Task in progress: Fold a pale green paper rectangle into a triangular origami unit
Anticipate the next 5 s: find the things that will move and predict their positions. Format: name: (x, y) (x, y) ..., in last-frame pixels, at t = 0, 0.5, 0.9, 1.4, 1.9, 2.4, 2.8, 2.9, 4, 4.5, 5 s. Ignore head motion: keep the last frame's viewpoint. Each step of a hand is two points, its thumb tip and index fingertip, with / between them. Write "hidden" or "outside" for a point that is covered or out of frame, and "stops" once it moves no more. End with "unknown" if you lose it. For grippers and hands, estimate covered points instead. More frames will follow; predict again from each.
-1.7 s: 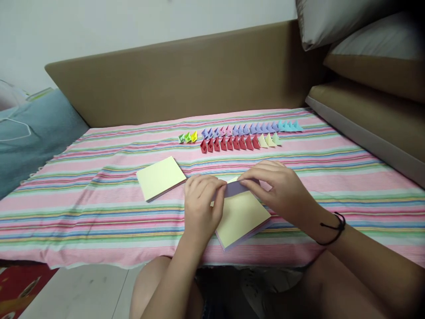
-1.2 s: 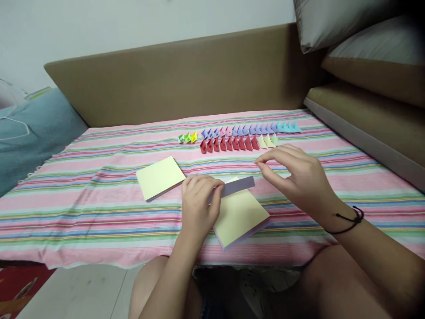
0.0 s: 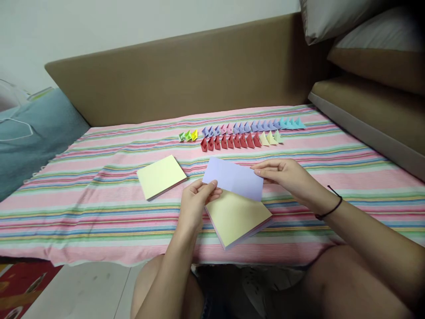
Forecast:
lavender square origami paper: (234, 179) (231, 181) (227, 177) (237, 181) (237, 178) (240, 172) (240, 175) (241, 175) (236, 182) (233, 212) (230, 202)
left hand: (220, 181)/(217, 185) (229, 184)/(224, 190) (227, 183)/(225, 185) (223, 183)/(219, 185) (217, 180)/(220, 178) (226, 187)/(226, 182) (225, 184)/(227, 184) (224, 183)/(228, 180) (213, 182)/(215, 177) (209, 221)/(225, 203) (219, 209)/(219, 225)
right hand: (252, 170)/(250, 170) (244, 176)/(239, 175) (241, 180)/(230, 178) (253, 171)/(247, 173) (253, 168)/(245, 164) (261, 160)/(255, 157) (260, 168)/(256, 155) (259, 167)/(259, 154) (260, 179)/(247, 181) (248, 223)/(231, 229) (241, 206)/(252, 215)

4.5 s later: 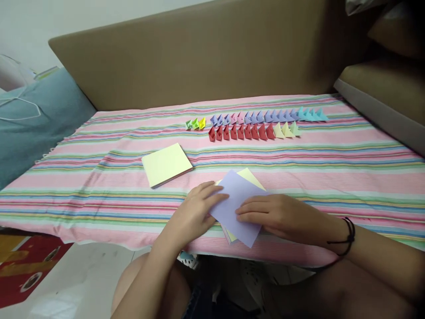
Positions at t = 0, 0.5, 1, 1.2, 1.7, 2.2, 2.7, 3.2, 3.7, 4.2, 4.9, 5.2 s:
lavender square origami paper: (240, 206) (237, 195) (240, 194) stops
left hand: (214, 213)/(232, 196) (226, 202)/(225, 218) (237, 200)/(246, 187) (249, 207)/(247, 192) (250, 207)/(244, 188) (250, 209)/(244, 188) (249, 205)/(243, 187) (249, 207)/(243, 188) (250, 208)/(243, 188) (251, 206)/(242, 188) (249, 207)/(243, 187) (246, 203)/(243, 188)
right hand: (257, 219)/(237, 223) (250, 200)/(260, 211) (248, 196)/(257, 208) (249, 195)/(251, 198) (249, 192)/(239, 184) (248, 192)/(238, 182) (249, 191)/(237, 182) (250, 193)/(238, 184) (250, 193)/(237, 185) (249, 190)/(238, 185) (248, 186)/(237, 185) (250, 181)/(239, 181)

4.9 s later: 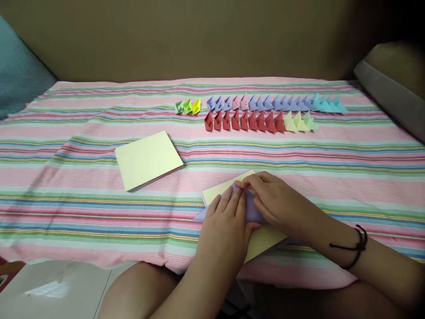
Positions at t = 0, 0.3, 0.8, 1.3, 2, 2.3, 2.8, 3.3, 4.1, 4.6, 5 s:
left hand: (254, 220)/(246, 193) (251, 217)/(246, 195) (239, 208)/(247, 206) (235, 209)/(246, 203) (238, 213)/(246, 206) (238, 212)/(247, 205) (235, 214)/(247, 203) (243, 222)/(247, 205) (230, 225)/(229, 226) (243, 242)/(241, 225) (248, 246)/(248, 223)
right hand: (255, 195)/(240, 192) (257, 188)/(242, 186) (254, 182)/(244, 186) (260, 181)/(245, 185) (253, 191)/(241, 192) (248, 189)/(235, 187) (247, 186)/(242, 188) (252, 189)/(245, 190) (246, 188)/(248, 191) stops

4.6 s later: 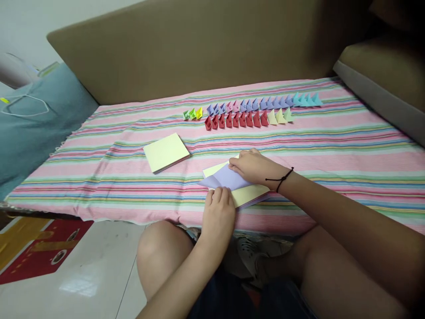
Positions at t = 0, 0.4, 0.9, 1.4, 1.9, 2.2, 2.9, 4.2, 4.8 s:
left hand: (229, 201)/(230, 192) (233, 202)/(235, 191) (235, 201)/(234, 190) (246, 198)/(250, 187) (252, 201)/(261, 186) (250, 202)/(254, 185) (234, 205)/(235, 191) (235, 206)/(233, 191) (219, 192)/(216, 191)

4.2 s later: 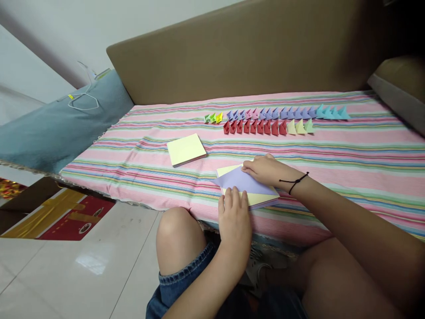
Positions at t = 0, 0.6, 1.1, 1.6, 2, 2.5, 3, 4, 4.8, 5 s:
lavender square origami paper: (243, 182) (243, 182) (241, 181) (240, 182) (240, 182) (240, 181) (241, 181) (247, 178) (247, 165) (243, 153)
left hand: (244, 204)/(244, 191) (230, 189)/(228, 188) (226, 186)/(214, 176) (220, 187)/(217, 186) (211, 177)/(207, 182) (231, 188)/(225, 184) (214, 183)/(210, 185) (237, 180)/(235, 169) (249, 156)/(249, 158) (236, 145)/(237, 148)
right hand: (245, 168)/(246, 172) (244, 168)/(247, 172) (244, 187)/(245, 173) (244, 187)/(246, 173) (245, 187)/(246, 173) (245, 187)/(246, 173) (245, 187)/(246, 174) (259, 179)/(264, 169) (259, 158)/(260, 165) (272, 141)/(280, 124)

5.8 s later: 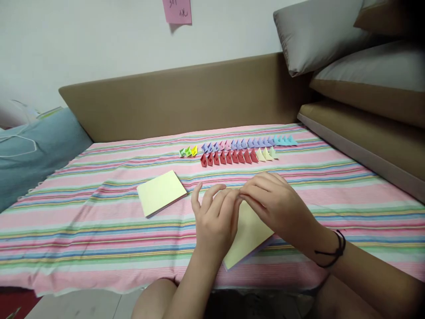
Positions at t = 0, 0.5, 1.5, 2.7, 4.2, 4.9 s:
lavender square origami paper: (240, 198) (233, 195) (228, 190) (230, 186) (232, 189) (237, 193)
left hand: (235, 200)/(241, 194) (221, 195)/(228, 193) (216, 192)/(217, 194) (229, 194)/(222, 182) (228, 191)/(221, 182) (233, 193)/(226, 184)
right hand: (245, 194)/(241, 201) (248, 189)/(247, 195) (280, 166)/(275, 169) (248, 189)/(247, 190) (250, 190)/(245, 183) (252, 192)/(246, 180)

